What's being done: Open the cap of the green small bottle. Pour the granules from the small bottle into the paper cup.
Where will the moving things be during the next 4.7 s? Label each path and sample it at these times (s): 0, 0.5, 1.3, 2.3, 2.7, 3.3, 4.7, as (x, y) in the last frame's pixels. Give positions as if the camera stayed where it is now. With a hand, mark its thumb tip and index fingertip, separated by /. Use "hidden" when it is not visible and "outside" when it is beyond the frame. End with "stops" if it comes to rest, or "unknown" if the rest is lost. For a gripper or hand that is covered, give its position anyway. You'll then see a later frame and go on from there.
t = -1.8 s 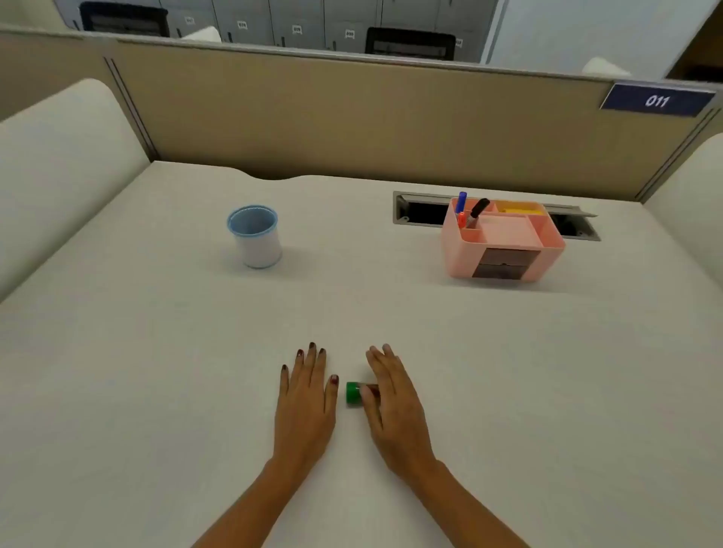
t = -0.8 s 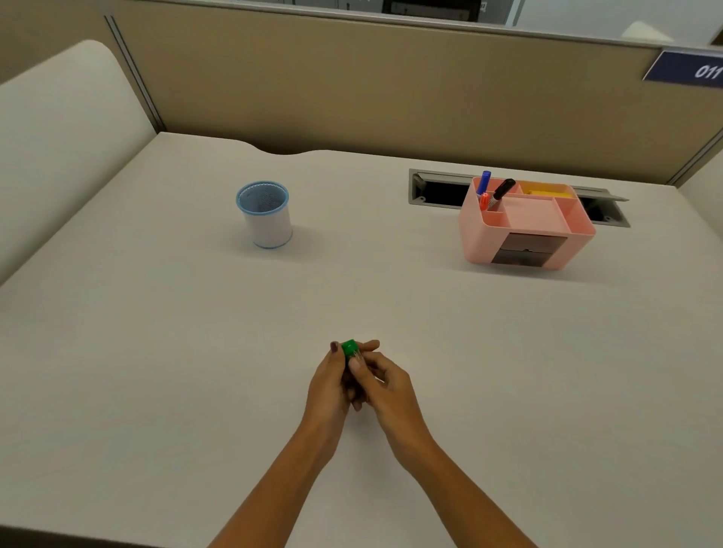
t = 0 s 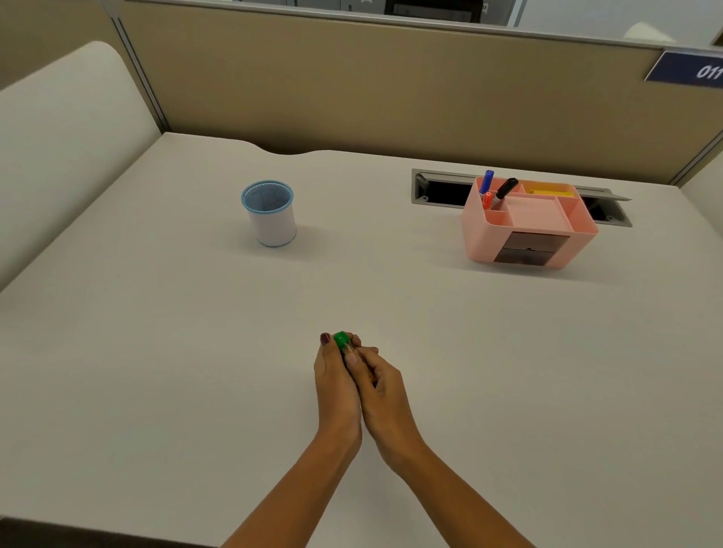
small clear bottle: (352, 357) (351, 357) (350, 351) (386, 336) (385, 334) (356, 257) (286, 182)
green bottle cap: (341, 340) (339, 341) (331, 333) (352, 373) stops
left hand: (330, 336)/(363, 340) (329, 336)/(360, 341) (316, 331)/(357, 326) (352, 378)/(352, 364) (362, 377)/(353, 355) (284, 289)/(274, 273) (284, 225)/(249, 205)
right hand: (349, 353)/(333, 350) (347, 356)/(331, 350) (338, 359)/(335, 337) (376, 342)/(384, 319) (378, 334)/(386, 320) (357, 263)/(355, 241) (296, 179)/(301, 166)

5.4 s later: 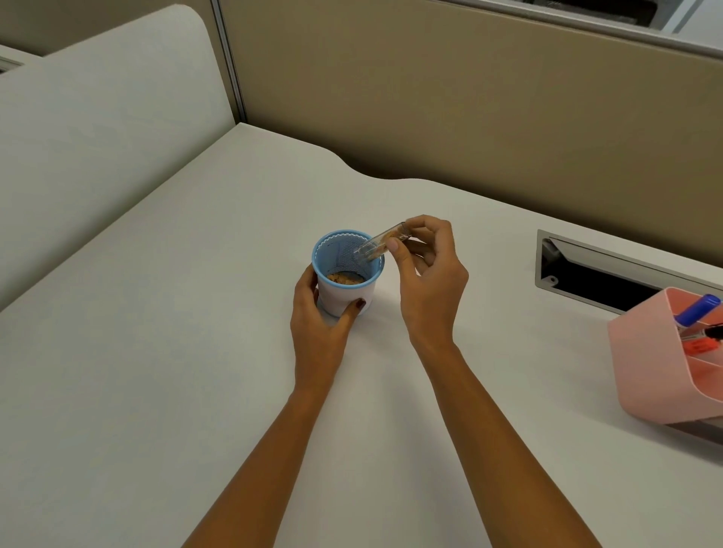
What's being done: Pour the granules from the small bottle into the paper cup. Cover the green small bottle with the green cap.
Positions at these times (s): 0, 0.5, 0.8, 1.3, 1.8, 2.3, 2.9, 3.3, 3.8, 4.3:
small clear bottle: (382, 243) (382, 241) (385, 240) (460, 304) (529, 494) outside outside outside outside outside
left hand: (361, 300)/(320, 262) (362, 300)/(319, 263) (361, 300)/(318, 263) (351, 333)/(312, 304) outside outside outside outside outside outside
right hand: (394, 238)/(416, 221) (395, 236)/(416, 216) (398, 234)/(433, 216) (480, 303)/(520, 299) (551, 503)/(584, 498) outside outside outside outside outside

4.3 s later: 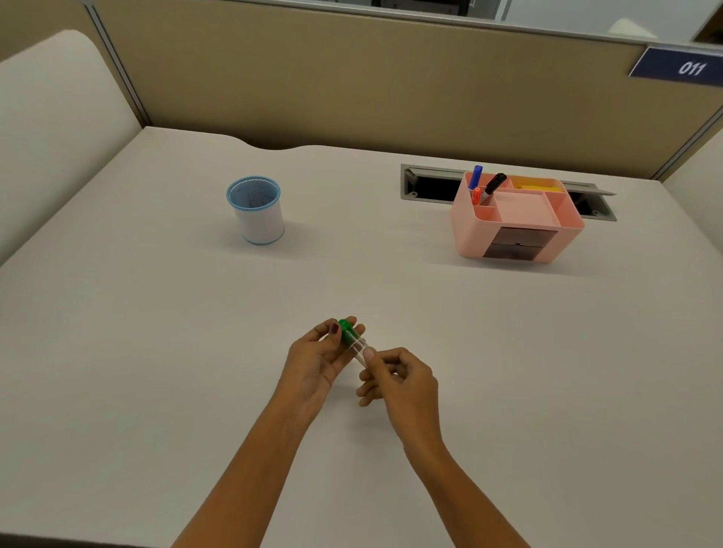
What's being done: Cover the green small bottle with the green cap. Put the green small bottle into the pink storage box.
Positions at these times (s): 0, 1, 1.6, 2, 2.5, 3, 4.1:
small clear bottle: (360, 348) (368, 343) (353, 351) (350, 348) (362, 326) (442, 268) (548, 206)
green bottle cap: (346, 328) (351, 321) (350, 320) (350, 319) (359, 298) (429, 247) (543, 185)
left hand: (339, 328)/(347, 321) (346, 322)/(364, 310) (342, 315)/(356, 308) (339, 315)/(360, 311) (352, 303)/(366, 295) (415, 253)/(419, 251) (474, 206)/(462, 198)
right hand: (366, 350)/(367, 360) (359, 342)/(350, 361) (337, 381)/(353, 301) (332, 376)/(345, 310) (349, 350)/(368, 291) (447, 287)/(462, 270) (547, 210)/(563, 205)

